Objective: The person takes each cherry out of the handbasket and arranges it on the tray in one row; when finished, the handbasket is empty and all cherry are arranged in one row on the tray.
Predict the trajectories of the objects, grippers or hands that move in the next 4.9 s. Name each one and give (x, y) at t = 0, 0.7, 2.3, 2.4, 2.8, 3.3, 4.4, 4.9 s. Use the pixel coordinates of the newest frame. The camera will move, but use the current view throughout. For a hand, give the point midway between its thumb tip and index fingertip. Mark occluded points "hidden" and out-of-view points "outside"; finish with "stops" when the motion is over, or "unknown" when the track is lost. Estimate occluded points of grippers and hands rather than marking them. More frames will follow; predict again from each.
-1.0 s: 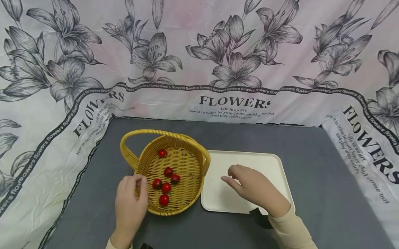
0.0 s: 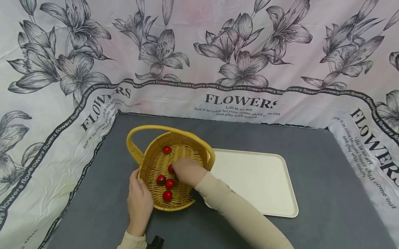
right hand: (181, 174) (182, 178) (218, 164) (216, 163) (216, 163) (218, 159) (174, 174) (175, 171)

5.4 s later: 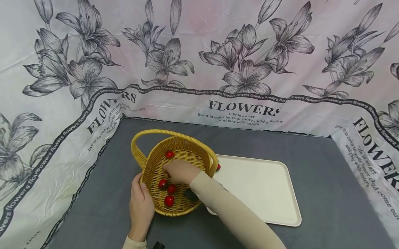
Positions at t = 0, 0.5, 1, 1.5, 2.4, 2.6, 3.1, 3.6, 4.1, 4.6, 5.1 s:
red cherry: hidden (180, 190) (234, 184) (228, 168) (224, 168) stops
red cherry: (170, 154) (170, 154) (170, 154) (170, 154) (170, 154) (170, 154) (170, 154) (170, 154) (170, 154) (172, 166) (176, 182)
right hand: (173, 177) (179, 195) (235, 186) (231, 170) (228, 170) (230, 168) (222, 174) (182, 176) (174, 154) (172, 154) (169, 156)

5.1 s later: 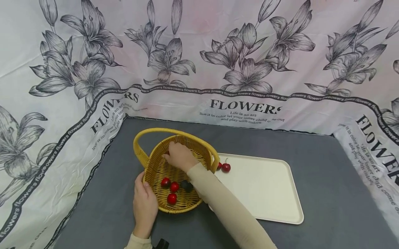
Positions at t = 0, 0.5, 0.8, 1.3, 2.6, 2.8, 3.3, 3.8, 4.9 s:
red cherry: (178, 181) (184, 206) (224, 203) (240, 168) (236, 169) stops
left hand: (149, 175) (153, 174) (157, 169) stops
right hand: (171, 155) (182, 206) (226, 201) (241, 168) (238, 166) (240, 165) (221, 176) (181, 184) (177, 188)

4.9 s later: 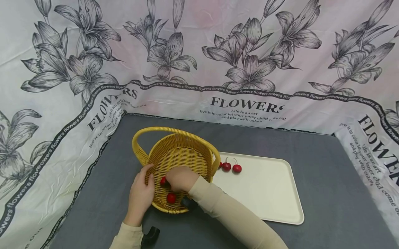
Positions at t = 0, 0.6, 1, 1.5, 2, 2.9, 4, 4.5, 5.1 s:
red cherry: hidden (173, 184) (206, 201) (246, 176) (250, 166) (247, 167) stops
right hand: (177, 187) (178, 186) (203, 203) (243, 177) (250, 166) (247, 166) (205, 188) (166, 183) (167, 182)

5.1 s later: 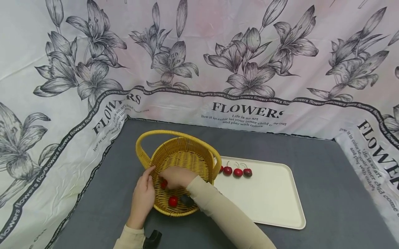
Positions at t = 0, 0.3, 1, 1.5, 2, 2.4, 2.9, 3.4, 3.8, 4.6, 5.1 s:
red cherry: (164, 183) (173, 181) (247, 182) (263, 173) (260, 171) (258, 172) stops
right hand: (168, 185) (177, 184) (242, 183) (260, 173) (259, 172) (258, 173) (258, 173) (258, 172) (237, 188) (171, 196) (178, 207)

